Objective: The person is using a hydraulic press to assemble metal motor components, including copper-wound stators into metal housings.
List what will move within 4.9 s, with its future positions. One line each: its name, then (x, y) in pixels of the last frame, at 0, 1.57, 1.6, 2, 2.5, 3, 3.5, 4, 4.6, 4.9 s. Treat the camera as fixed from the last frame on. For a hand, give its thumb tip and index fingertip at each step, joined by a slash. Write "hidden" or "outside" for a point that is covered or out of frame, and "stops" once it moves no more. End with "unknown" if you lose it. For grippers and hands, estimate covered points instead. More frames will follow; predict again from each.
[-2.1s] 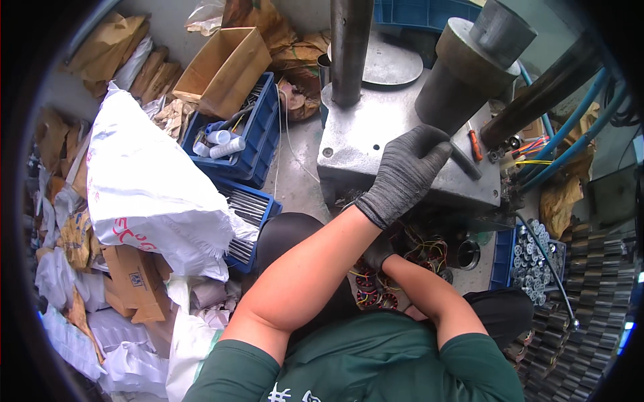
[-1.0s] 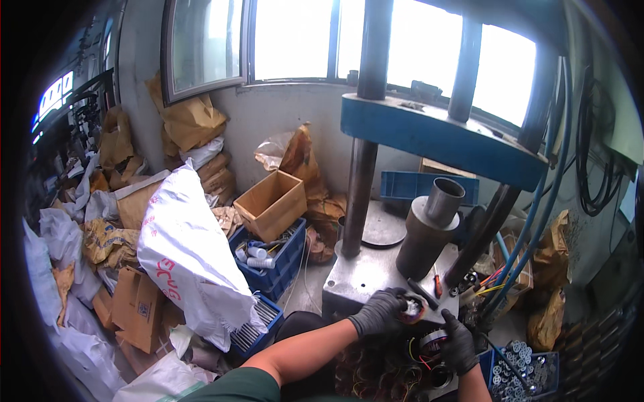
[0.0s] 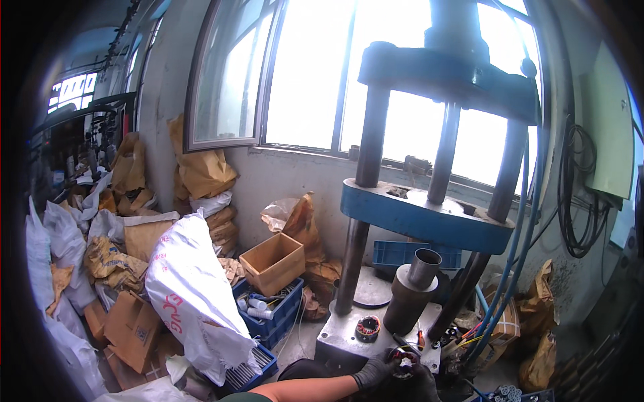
copper-wound stator with lead wires: (404, 362) (411, 368) (410, 368) (403, 372) (425, 360) (428, 338) (430, 248) (427, 249) stops
left hand: (400, 360)/(402, 353) (409, 371)/(409, 359) (408, 371)/(408, 359) (401, 372)/(400, 361) (416, 381)/(415, 347) (422, 356)/(421, 319) (436, 254)/(426, 236) (436, 256)/(426, 243) (438, 259)/(435, 249) (420, 266)/(414, 253)
right hand: (414, 366)/(408, 363) (405, 377)/(417, 358) (403, 377)/(417, 358) (390, 382)/(410, 359) (425, 368)/(427, 352) (442, 351)/(431, 341) (415, 363)/(416, 355) (413, 363)/(414, 357) (417, 367)/(416, 360) (427, 367)/(424, 361)

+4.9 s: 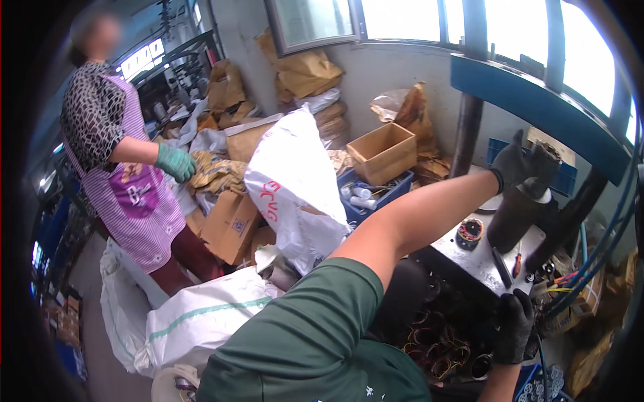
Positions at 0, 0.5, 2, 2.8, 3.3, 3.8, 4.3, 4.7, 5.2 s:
shiny cylindrical metal housing: hidden hidden (345, 234) (475, 156) (506, 125) (519, 124) (539, 123) (547, 126) (546, 129)
press control lever with ball knob: (542, 362) (542, 362) (542, 362) (568, 329) (564, 330) (564, 331) (566, 332) (570, 338) (563, 345)
left hand: (535, 172)/(530, 156) (361, 279)/(359, 276) (323, 233)/(321, 215) (474, 162)/(484, 162) (516, 130)/(506, 119) (531, 129)/(512, 116) (550, 133)/(533, 119) (559, 136)/(542, 119) (554, 146)/(540, 124)
right hand: (513, 299)/(513, 292) (530, 320)/(525, 314) outside/(569, 395) (621, 305)/(625, 301) (618, 304)/(621, 301) (618, 305)/(620, 302) (617, 303)/(620, 298) (613, 306)/(611, 306) (598, 318)/(601, 314)

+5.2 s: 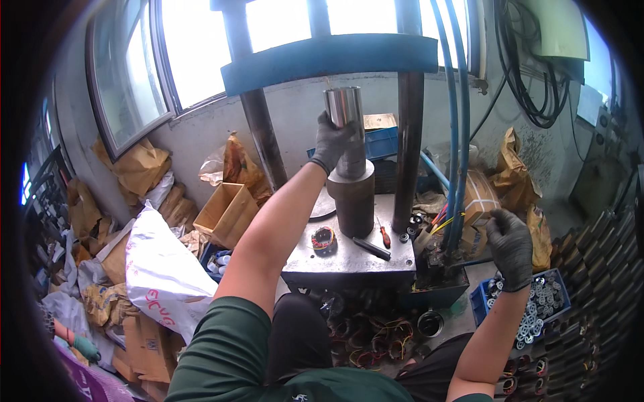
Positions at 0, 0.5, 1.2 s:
press control lever with ball knob: (478, 262) (469, 302) (466, 303)
left hand: (357, 125)/(338, 114) (366, 149)/(343, 132) (368, 150)/(347, 132)
right hand: (492, 221)/(492, 216) (468, 351)/(472, 347) (467, 348)/(475, 351)

